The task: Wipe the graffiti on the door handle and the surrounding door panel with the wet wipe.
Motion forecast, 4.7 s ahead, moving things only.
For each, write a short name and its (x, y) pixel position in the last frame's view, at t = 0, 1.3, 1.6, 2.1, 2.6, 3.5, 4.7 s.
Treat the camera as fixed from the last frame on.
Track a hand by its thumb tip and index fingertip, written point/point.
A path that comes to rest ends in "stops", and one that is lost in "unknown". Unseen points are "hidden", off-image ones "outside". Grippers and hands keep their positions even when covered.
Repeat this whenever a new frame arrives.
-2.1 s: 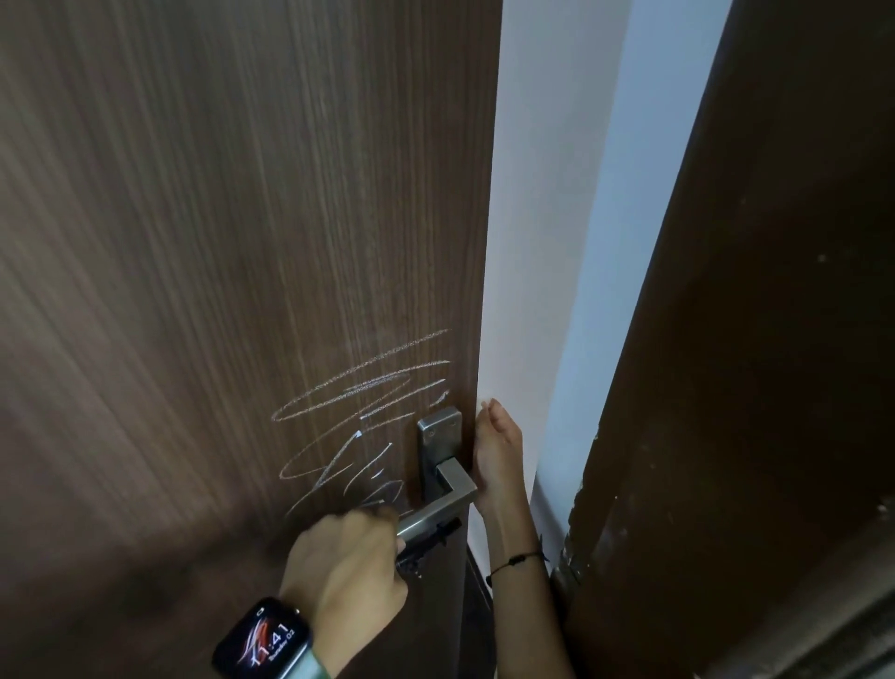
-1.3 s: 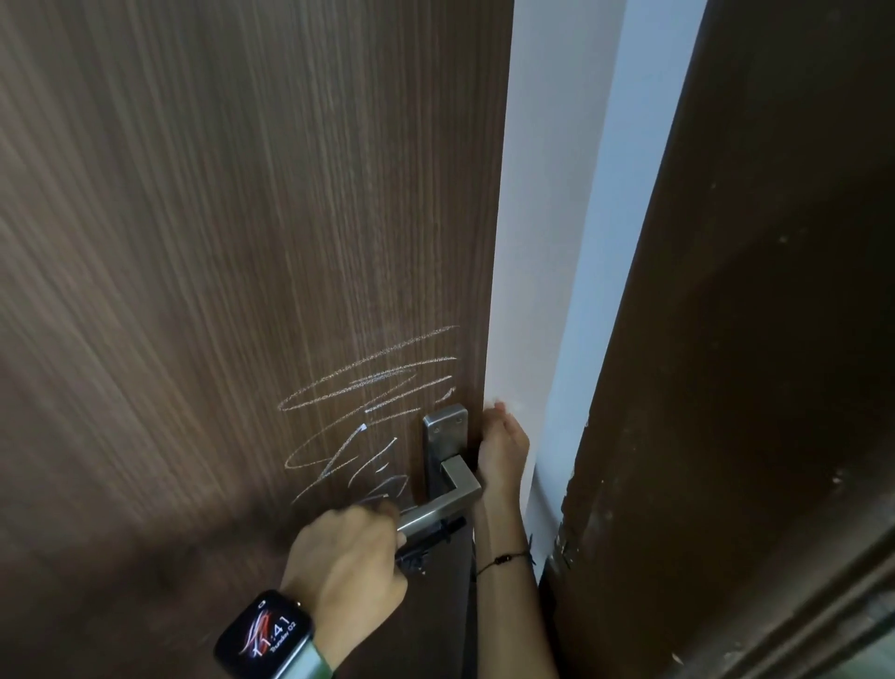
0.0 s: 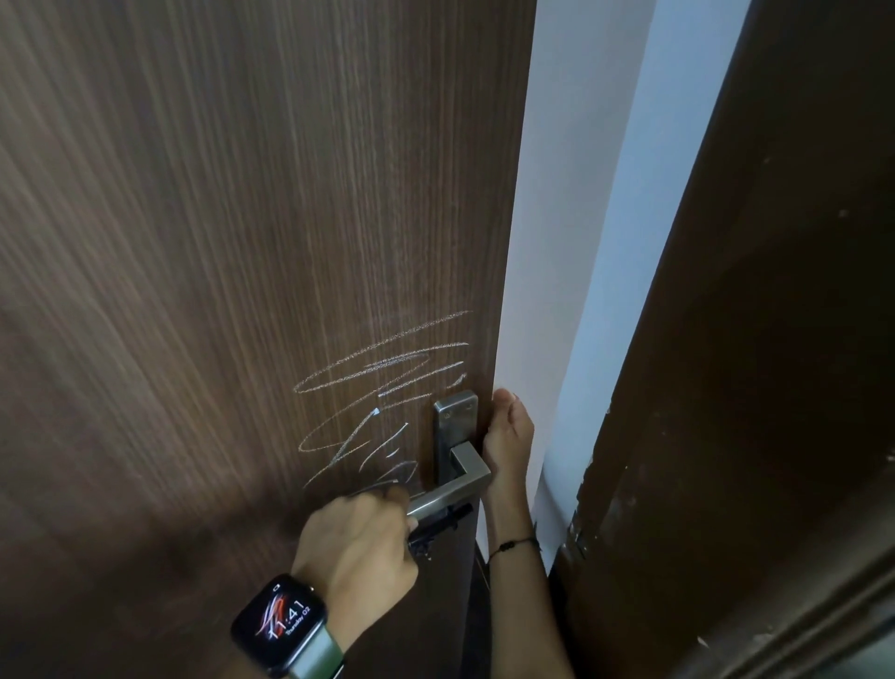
white wet wipe: hidden (474, 503) (467, 555) (498, 664) outside (631, 550) (560, 541)
brown wooden door with metal lever handle: (271, 308) (235, 342) (249, 356) (295, 378) (281, 375) (222, 380) (222, 380)
left hand: (420, 510)/(405, 509) (411, 533)/(402, 529) (420, 565)/(411, 567) outside/(444, 654) outside outside outside
right hand: (496, 388)/(475, 399) (471, 509)/(452, 511) (460, 554)/(440, 558) (498, 655)/outside outside/(469, 652) (595, 601)/(599, 577) (570, 553)/(558, 558)

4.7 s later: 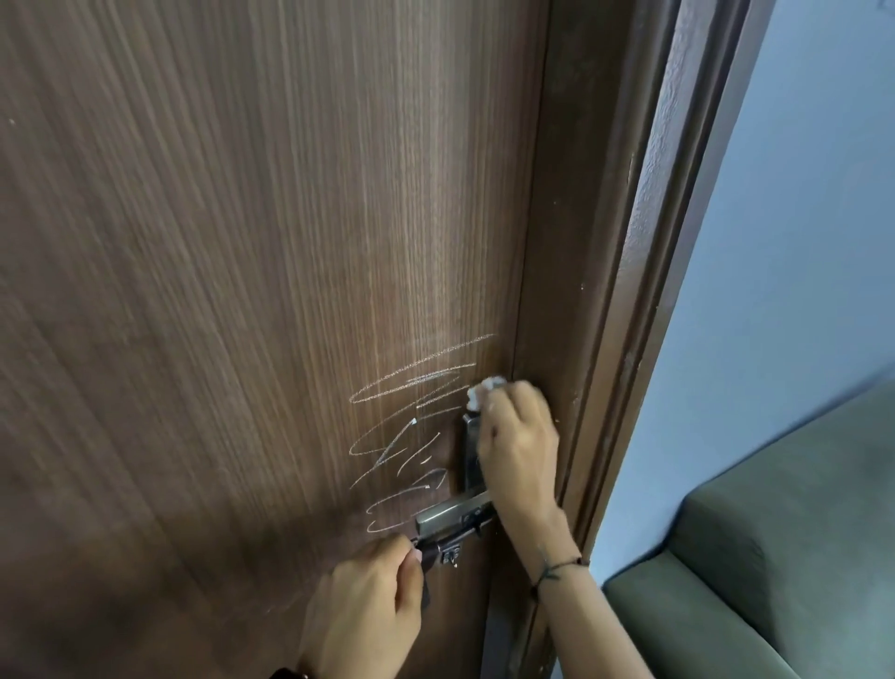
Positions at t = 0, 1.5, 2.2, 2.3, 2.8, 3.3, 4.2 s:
white wet wipe: (484, 391) (469, 356) (444, 375) (443, 352) (411, 386) (371, 424) (366, 417)
left hand: (425, 543)/(419, 551) (392, 564)/(387, 568) (379, 531)/(379, 536) (370, 527)/(376, 515) (354, 487)/(360, 472) (329, 482)/(331, 465) (292, 501)/(298, 477)
right hand: (489, 395)/(484, 402) (482, 368)/(466, 357) (460, 385)/(446, 388) (458, 358)/(444, 361) (435, 389)/(422, 397) (379, 432)/(367, 423) (381, 422)/(372, 422)

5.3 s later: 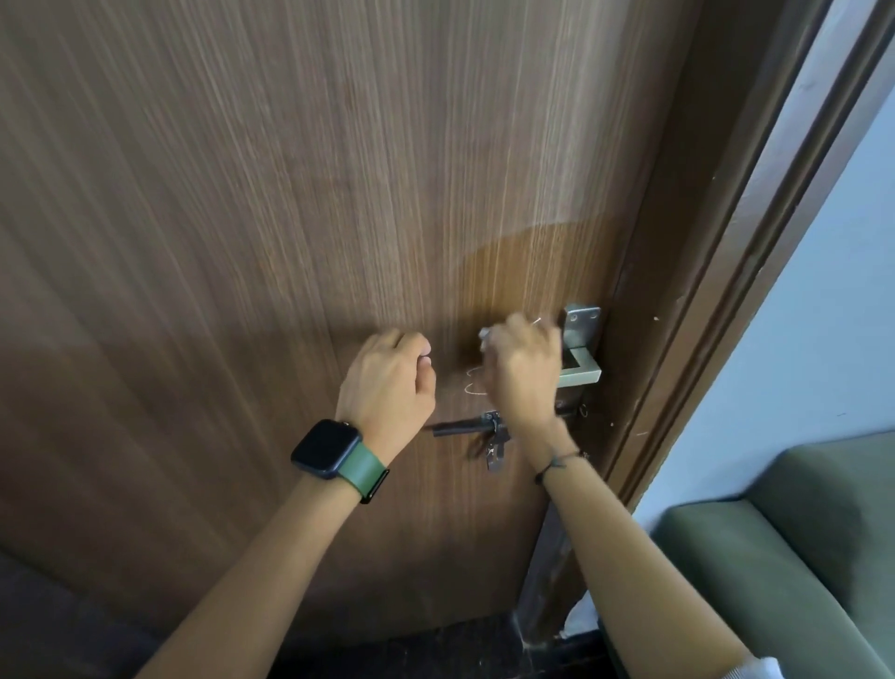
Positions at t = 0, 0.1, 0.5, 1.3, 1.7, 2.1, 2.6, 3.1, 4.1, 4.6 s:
white wet wipe: (487, 336) (490, 358) (524, 334) (528, 340) (461, 403) (482, 352) (484, 398) (507, 360) (549, 358) (547, 361)
left hand: (419, 355)/(422, 350) (427, 353)/(432, 350) (442, 352)/(447, 354) (432, 363)/(434, 369) (423, 379)/(424, 385) (417, 399)/(422, 396) (419, 400)/(422, 399) (426, 402)/(431, 400) (503, 391)/(531, 363) (496, 400)/(517, 362)
right hand: (505, 339)/(497, 349) (506, 356)/(498, 364) (539, 332)/(532, 338) (548, 334)/(540, 335) (468, 424)/(457, 411) (462, 374)/(468, 351) (465, 429)/(472, 400) (487, 413)/(495, 373) (510, 410)/(531, 372) (520, 391)/(538, 362)

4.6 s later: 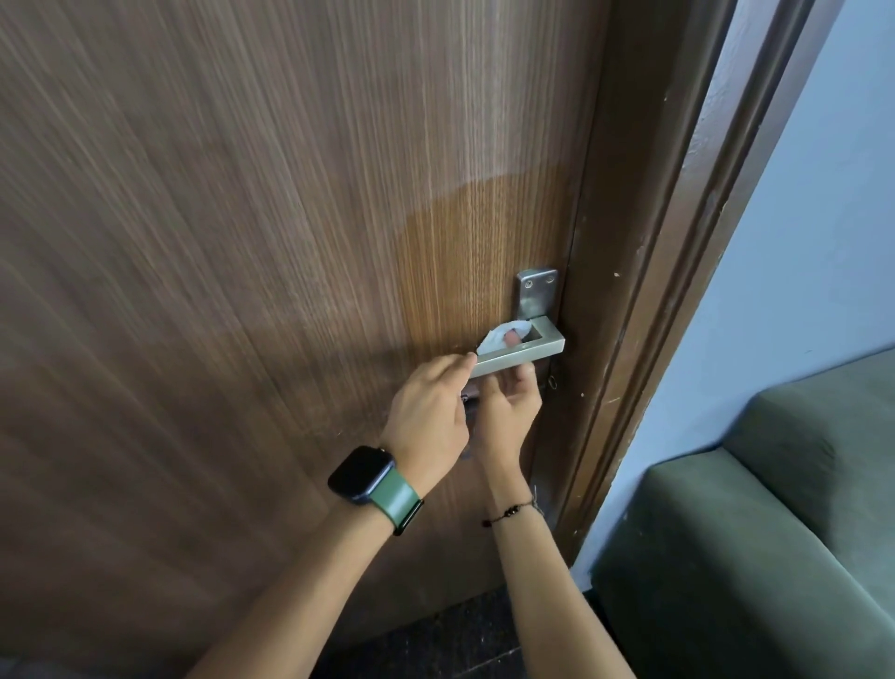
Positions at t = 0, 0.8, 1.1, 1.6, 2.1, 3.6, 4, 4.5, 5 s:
white wet wipe: (505, 336) (462, 363) (491, 353) (504, 367) (531, 368) (524, 366) (527, 380) (484, 384) (482, 379)
left hand: (451, 388)/(470, 342) (424, 380)/(446, 339) (434, 387)/(458, 347) (422, 376)/(471, 335) (467, 365)/(495, 336) (479, 355)/(496, 344) (476, 355)/(492, 346) (475, 351)/(495, 343) (461, 340)/(491, 337)
right hand: (480, 373)/(495, 338) (457, 390)/(459, 365) (482, 391)/(489, 359) (504, 389)/(506, 364) (539, 377)/(534, 369) (527, 376)/(553, 357) (526, 389)/(527, 379) (490, 388)/(492, 387) (491, 389)/(495, 382)

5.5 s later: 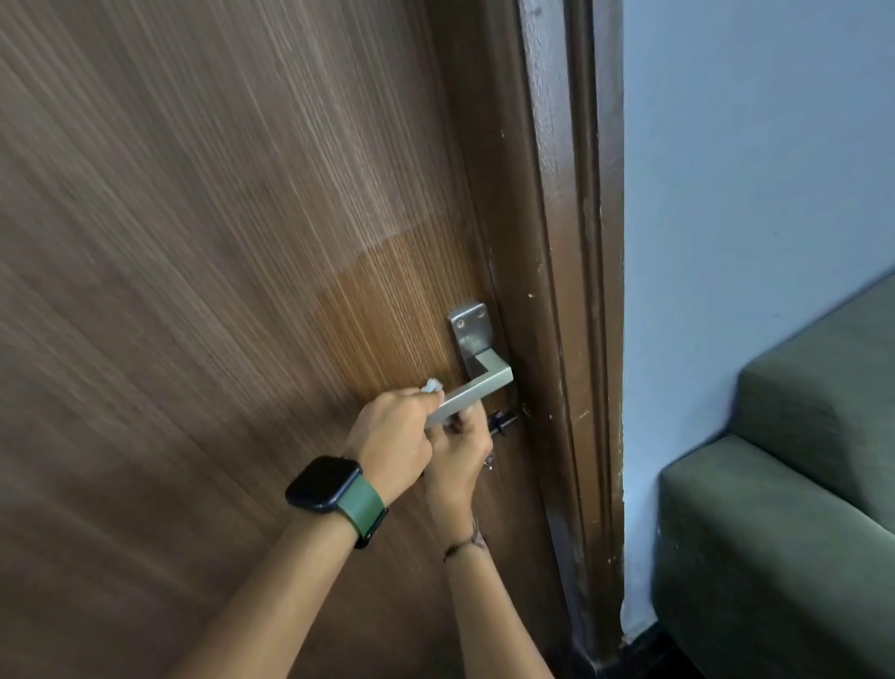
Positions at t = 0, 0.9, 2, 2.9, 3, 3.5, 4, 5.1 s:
white wet wipe: (434, 388) (365, 390) (343, 359) (415, 297) (412, 343) (436, 263) (373, 419) (490, 412)
left hand: (414, 411)/(442, 373) (337, 448)/(356, 400) (317, 427)/(341, 384) (335, 442)/(359, 395) (356, 426)/(379, 383) (356, 401)/(381, 366) (318, 413)/(341, 379) (334, 453)/(358, 419)
right hand: (435, 404)/(439, 418) (377, 386)/(376, 388) (366, 363)/(357, 359) (438, 310)/(430, 298) (431, 345)/(424, 333) (443, 266)/(443, 265) (384, 404)/(387, 414) (503, 429)/(504, 385)

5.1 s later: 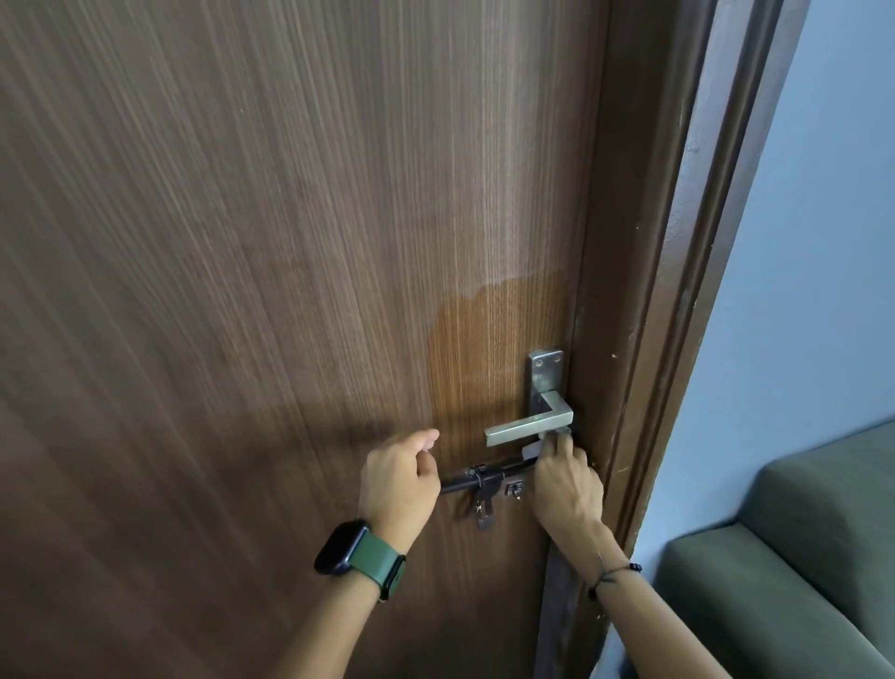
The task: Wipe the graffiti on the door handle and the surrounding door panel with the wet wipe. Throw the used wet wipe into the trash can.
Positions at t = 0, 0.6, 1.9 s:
white wet wipe: (536, 448) (425, 410) hidden
left hand: (417, 449)/(439, 425) (368, 453)/(390, 416) unknown
right hand: (546, 466)/(553, 427) (434, 442)/(429, 408) unknown

